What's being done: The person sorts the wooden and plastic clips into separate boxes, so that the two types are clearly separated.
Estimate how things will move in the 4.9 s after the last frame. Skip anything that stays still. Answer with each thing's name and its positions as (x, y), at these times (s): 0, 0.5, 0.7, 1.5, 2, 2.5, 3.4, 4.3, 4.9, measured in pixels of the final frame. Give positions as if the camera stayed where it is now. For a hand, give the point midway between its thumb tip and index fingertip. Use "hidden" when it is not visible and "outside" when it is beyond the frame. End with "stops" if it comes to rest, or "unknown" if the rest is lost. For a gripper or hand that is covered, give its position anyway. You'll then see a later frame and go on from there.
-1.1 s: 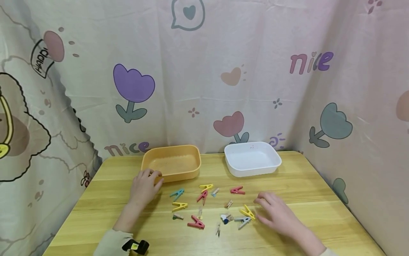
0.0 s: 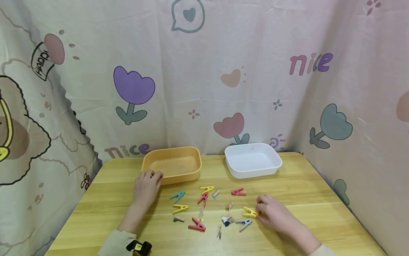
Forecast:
yellow plastic clothespin: (250, 212) (246, 198) (240, 194) (216, 171) (202, 159) (193, 149) (189, 148) (187, 161) (187, 161)
right hand: (255, 218) (251, 204) (245, 199) (218, 174) (205, 162) (196, 152) (190, 151) (190, 150) (203, 156)

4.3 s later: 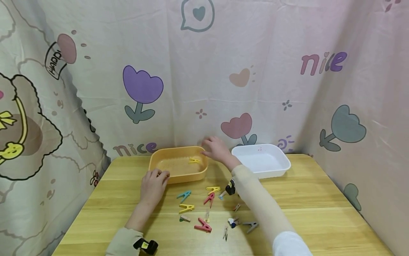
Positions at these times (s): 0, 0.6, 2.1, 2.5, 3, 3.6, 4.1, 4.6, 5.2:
yellow plastic clothespin: (213, 189) (213, 189) (213, 189) (213, 188) (212, 184) (209, 169) (200, 160) (196, 155) (195, 155)
right hand: (197, 150) (209, 157) (215, 191) (216, 189) (214, 184) (210, 169) (203, 160) (198, 156) (196, 156)

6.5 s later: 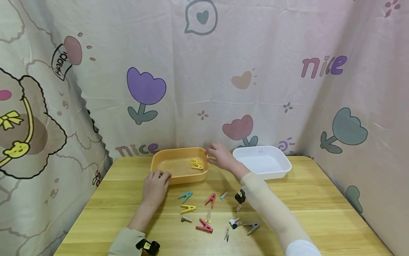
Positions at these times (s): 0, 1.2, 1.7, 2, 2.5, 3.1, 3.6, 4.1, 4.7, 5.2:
red plastic clothespin: (212, 199) (212, 199) (212, 199) (212, 198) (210, 198) (209, 189) (207, 177) (200, 165) (190, 152) (188, 148)
right hand: (202, 159) (207, 192) (211, 197) (211, 197) (210, 196) (208, 189) (206, 176) (199, 164) (190, 152) (188, 149)

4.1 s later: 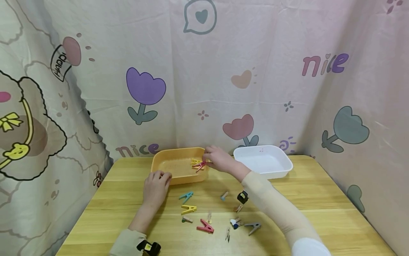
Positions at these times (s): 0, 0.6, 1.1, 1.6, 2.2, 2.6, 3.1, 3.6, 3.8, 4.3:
red plastic clothespin: (201, 166) (190, 152) (188, 148) (187, 149) (187, 161) stops
right hand: (200, 164) (190, 152) (188, 149) (187, 148) (186, 148) (186, 149) (185, 155) (184, 168) (185, 174) (186, 188)

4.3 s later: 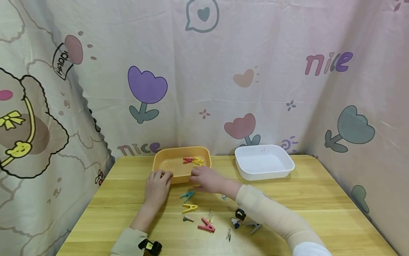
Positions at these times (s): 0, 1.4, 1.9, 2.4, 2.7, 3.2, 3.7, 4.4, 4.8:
teal plastic clothespin: (188, 195) (187, 195) (191, 191) (192, 183) (193, 177) (192, 166) (189, 160) stops
right hand: (187, 188) (187, 195) (191, 189) (194, 183) (194, 176) (193, 164) (190, 160) stops

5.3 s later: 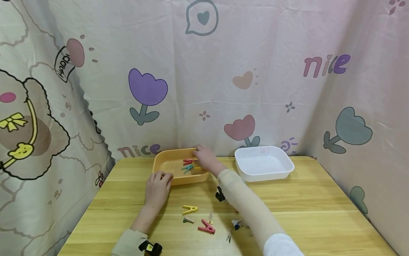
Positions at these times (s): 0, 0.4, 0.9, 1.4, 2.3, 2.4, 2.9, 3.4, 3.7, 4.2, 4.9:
yellow plastic clothespin: (190, 209) (190, 209) (190, 209) (190, 209) (190, 209) (190, 209) (189, 210) (191, 202) (194, 193) (195, 179) (190, 163)
right hand: (189, 159) (190, 160) (191, 167) (189, 181) (191, 211) (190, 212) (189, 212) (192, 202) (194, 194) (195, 178) (189, 164)

